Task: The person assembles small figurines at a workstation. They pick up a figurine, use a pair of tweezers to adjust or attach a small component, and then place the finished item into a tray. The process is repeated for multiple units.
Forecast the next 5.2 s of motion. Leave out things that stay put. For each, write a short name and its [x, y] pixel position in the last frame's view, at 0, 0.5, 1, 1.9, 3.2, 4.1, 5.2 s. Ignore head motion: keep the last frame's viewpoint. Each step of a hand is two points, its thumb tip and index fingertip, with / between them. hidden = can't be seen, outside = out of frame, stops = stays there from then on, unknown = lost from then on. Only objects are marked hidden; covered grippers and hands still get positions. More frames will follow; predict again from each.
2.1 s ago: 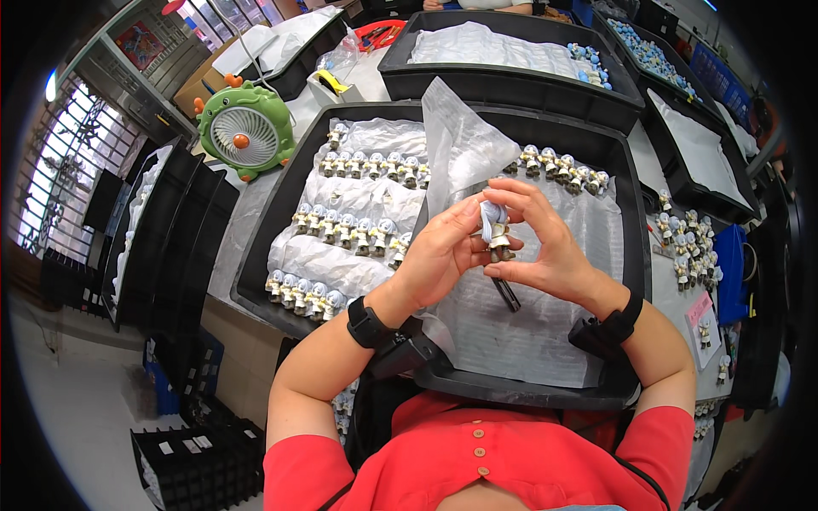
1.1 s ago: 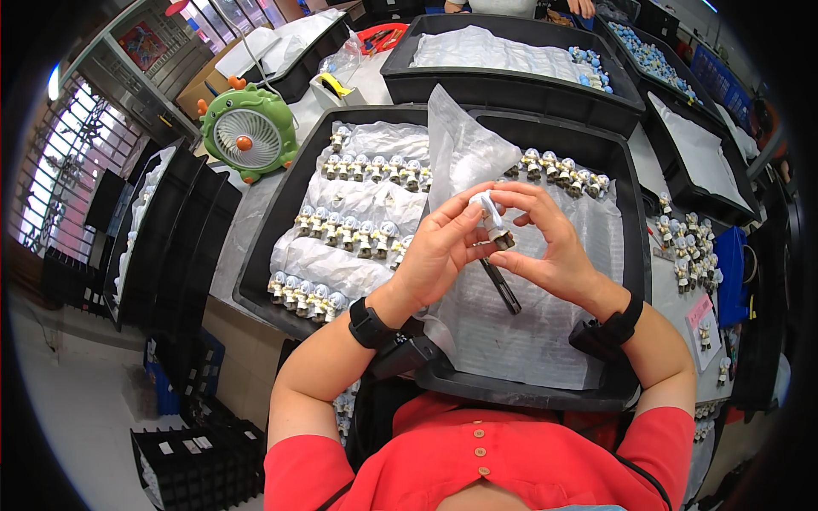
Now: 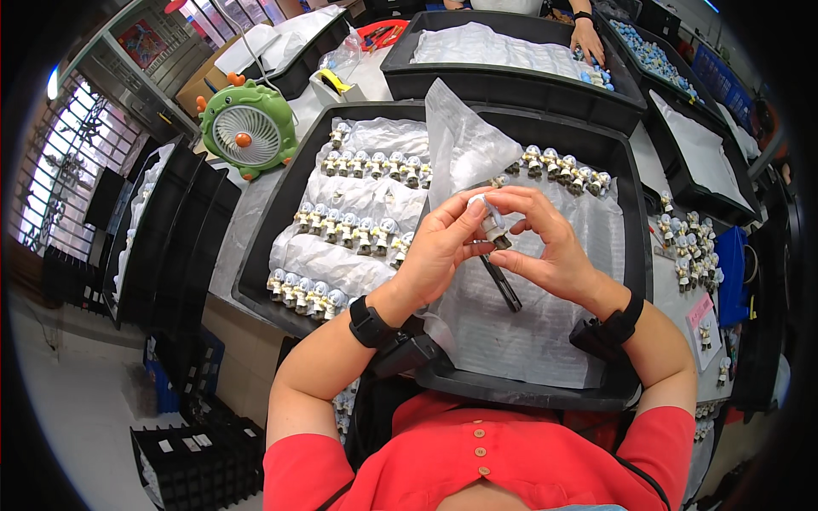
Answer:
blue-haired figurine: [491, 222] [489, 221] [491, 209] [490, 201] [468, 221] [375, 315] [365, 334]
left hand: [478, 197]/[495, 190] [478, 202]/[494, 193] [490, 215]/[486, 177] [491, 221]/[467, 180] [510, 215]/[498, 189] [392, 316]/[399, 287] [369, 298]/[368, 265]
right hand: [498, 258]/[492, 199] [497, 257]/[491, 198] [502, 248]/[500, 191] [512, 228]/[507, 173] [508, 244]/[503, 187] [525, 210]/[515, 186] [519, 223]/[508, 207]

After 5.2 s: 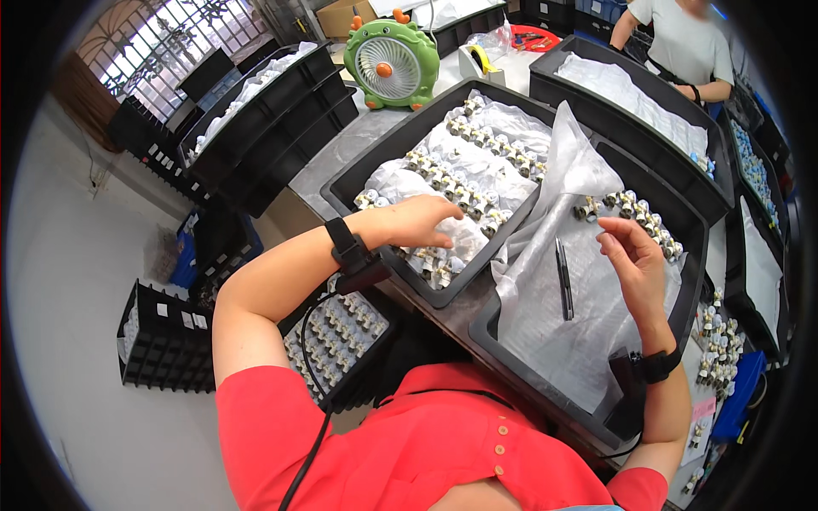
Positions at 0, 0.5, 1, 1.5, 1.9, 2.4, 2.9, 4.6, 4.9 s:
black metal tweezers: [564, 278] [564, 278] [564, 278] [563, 279] [566, 280] [577, 287] [583, 291] [579, 298] [579, 298]
translucent white foam sheet: [575, 266] [575, 266] [575, 266] [575, 266] [575, 266] [575, 266] [551, 246] [584, 247] [584, 247]
left hand: [446, 250]/[456, 223] [392, 242]/[397, 218] [466, 293]/[484, 266] [509, 308]/[525, 265] [515, 315]/[534, 275] [535, 311]/[552, 268] [533, 334]/[552, 306] [590, 342]/[605, 324] [598, 245]/[603, 219]
right hand: [605, 239]/[601, 223] [594, 244]/[591, 231] [587, 247]/[583, 237] [563, 280]/[572, 250] [564, 281]/[570, 249] [580, 291]/[580, 254] [590, 300]/[587, 262] [586, 226]/[595, 190] [595, 238]/[597, 207]

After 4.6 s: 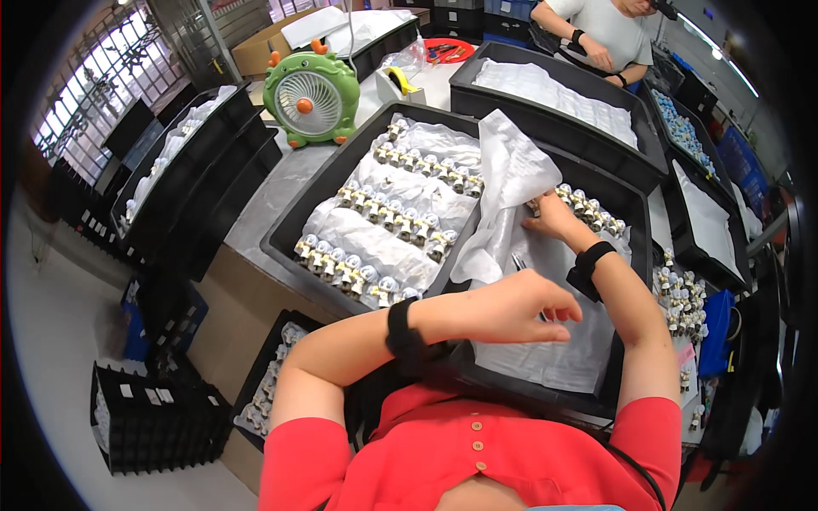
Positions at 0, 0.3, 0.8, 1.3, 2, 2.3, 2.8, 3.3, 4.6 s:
blue-haired figurine: [536, 204] [543, 213] [528, 215] [531, 204] [533, 204] [532, 205] [535, 209] [533, 208] [456, 141]
left hand: [561, 338]/[570, 318] [546, 246]/[545, 220] [523, 228]/[518, 195] [533, 233]/[519, 191] [520, 213]/[514, 190] [516, 211]/[511, 190] [509, 200]/[531, 208] [505, 194]/[533, 200] [460, 149]/[449, 142]
right hand: [525, 225]/[528, 189] [539, 237]/[534, 206] [519, 256]/[521, 192] [520, 248]/[527, 191] [520, 249]/[536, 182] [521, 249]/[532, 184] [520, 251]/[533, 193] [515, 257]/[542, 178] [541, 224]/[551, 174]

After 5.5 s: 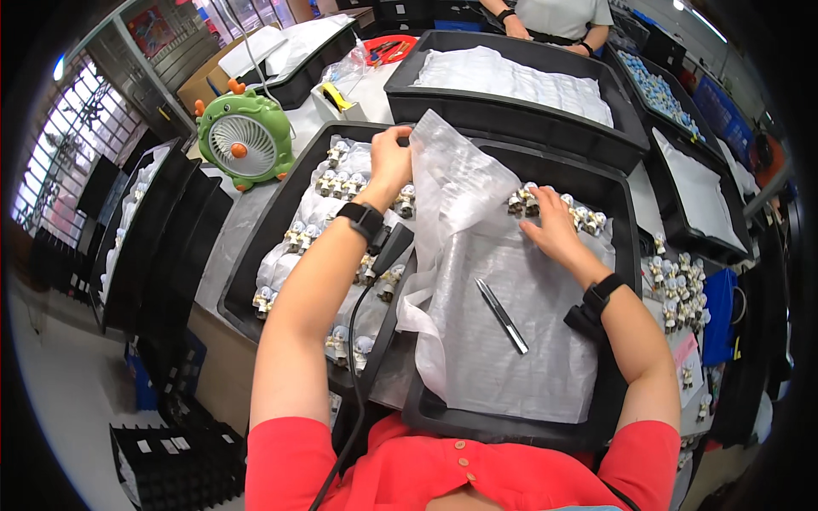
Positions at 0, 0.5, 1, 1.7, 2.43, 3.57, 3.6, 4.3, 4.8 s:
blue-haired figurine: [530, 197] [530, 197] [531, 203] [484, 239] [487, 243] [488, 246] [486, 247] stops
left hand: [424, 144]/[408, 133] [505, 272]/[511, 251] [505, 277]/[508, 266] [464, 230]/[466, 197] [467, 234]/[467, 203] [458, 230]/[474, 220] [460, 230]/[477, 223] [467, 235]/[489, 229] [461, 231]/[490, 227]
right hand: [524, 224]/[533, 188] [520, 222]/[528, 204] [525, 216]/[522, 180] [482, 272]/[494, 190] [481, 279]/[495, 193] [480, 281]/[498, 197] [479, 282]/[497, 198] [482, 278]/[486, 206] [481, 280]/[487, 205]

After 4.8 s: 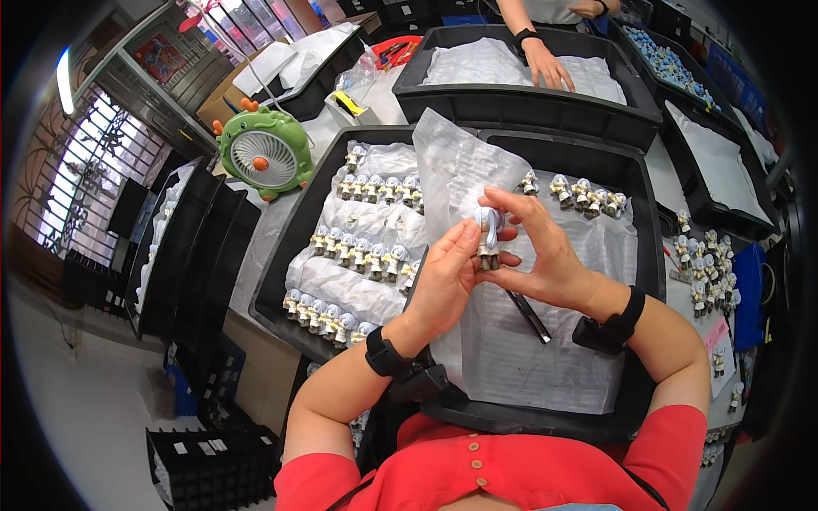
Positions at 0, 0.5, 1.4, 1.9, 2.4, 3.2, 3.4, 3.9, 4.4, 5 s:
blue-haired figurine: [487, 238] [486, 238] [345, 146] [425, 153] [419, 155] [408, 159] stops
blue-haired figurine: [561, 190] [561, 190] [561, 190] [561, 190] [561, 190] [527, 184] [488, 225] [482, 233] [486, 235] [484, 240]
left hand: [468, 221]/[499, 215] [469, 223]/[498, 217] [333, 144]/[336, 139] [424, 154]/[413, 147] [415, 137]/[406, 127] [484, 227]/[483, 205] [489, 229]/[486, 199] [466, 227]/[478, 191] [479, 235]/[475, 190] [464, 224]/[485, 193]
right hand: [493, 268]/[488, 191] [490, 271]/[488, 194] [500, 256]/[506, 174] [516, 234]/[522, 161] [538, 188]/[547, 147] [524, 197]/[518, 171] [492, 241]/[480, 201] [494, 270]/[483, 193] [494, 271]/[490, 202] [492, 275]/[492, 202]

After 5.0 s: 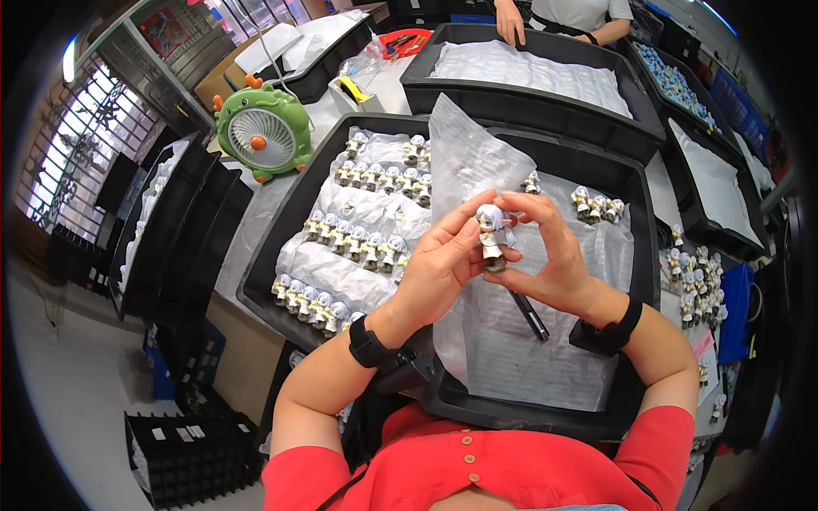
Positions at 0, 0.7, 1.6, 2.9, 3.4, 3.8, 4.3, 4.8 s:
blue-haired figurine: [492, 236] [494, 236] [493, 229] [452, 206] [380, 135] [403, 147] [397, 157] [347, 238]
left hand: [474, 218]/[494, 190] [474, 217]/[492, 190] [499, 240]/[490, 195] [447, 194]/[450, 174] [383, 137]/[371, 125] [405, 147]/[397, 139] [436, 154]/[438, 135] unknown
right hand: [495, 271]/[505, 199] [494, 274]/[506, 192] [494, 266]/[505, 197] [505, 250]/[521, 180] [523, 222]/[531, 168] [521, 224]/[520, 179] [540, 212]/[545, 178] [563, 209]/[569, 173]

